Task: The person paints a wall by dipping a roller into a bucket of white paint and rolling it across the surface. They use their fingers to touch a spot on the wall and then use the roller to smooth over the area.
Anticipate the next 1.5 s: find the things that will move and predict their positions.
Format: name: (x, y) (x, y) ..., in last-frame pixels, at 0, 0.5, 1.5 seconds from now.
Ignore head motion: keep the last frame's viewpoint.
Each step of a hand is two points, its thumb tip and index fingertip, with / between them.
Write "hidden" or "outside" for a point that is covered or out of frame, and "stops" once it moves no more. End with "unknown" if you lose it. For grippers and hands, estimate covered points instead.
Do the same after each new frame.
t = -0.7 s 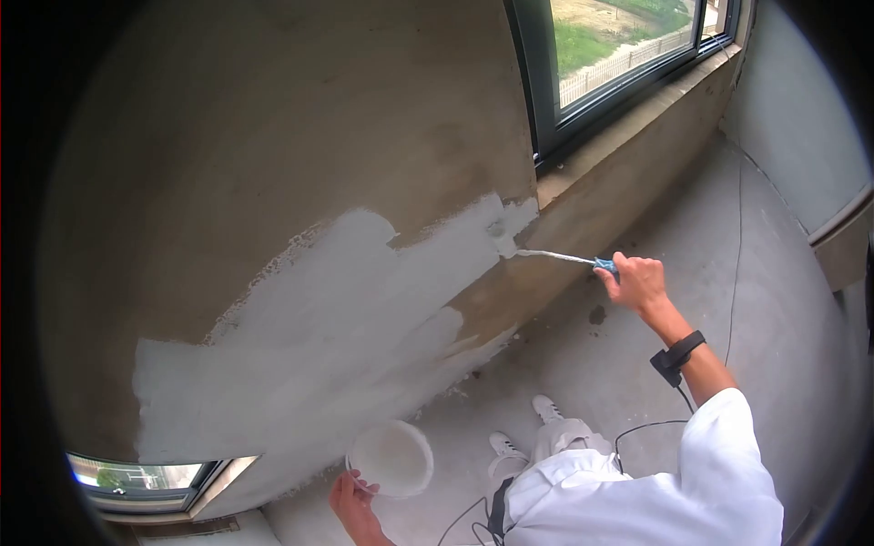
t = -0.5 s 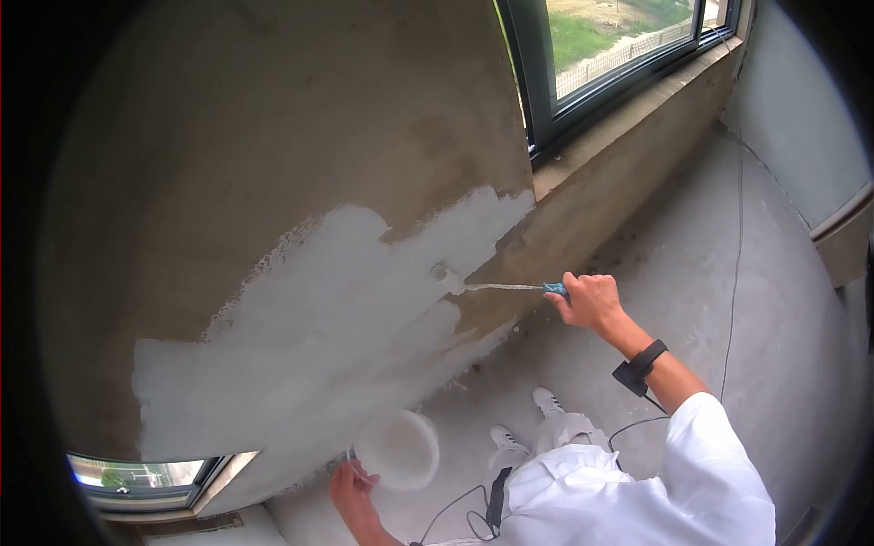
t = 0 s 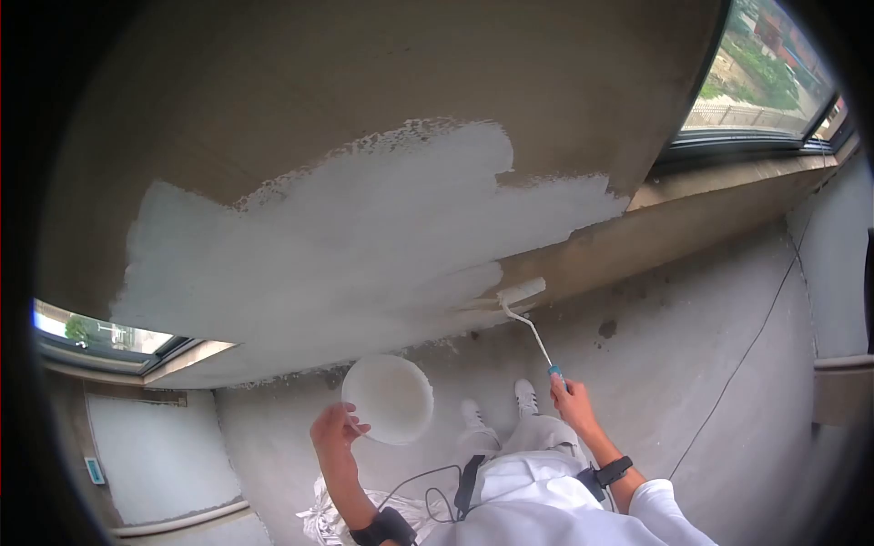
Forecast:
small paint roller with blue handle: (531, 326) (485, 308) (206, 287)
white paint bucket: (388, 400) (335, 431) (254, 423)
left hand: (339, 407)/(351, 409) (305, 428)/(317, 426) (237, 410)/(248, 407)
right hand: (553, 374)/(553, 397) (531, 386)/(534, 399) (251, 396)/(265, 382)

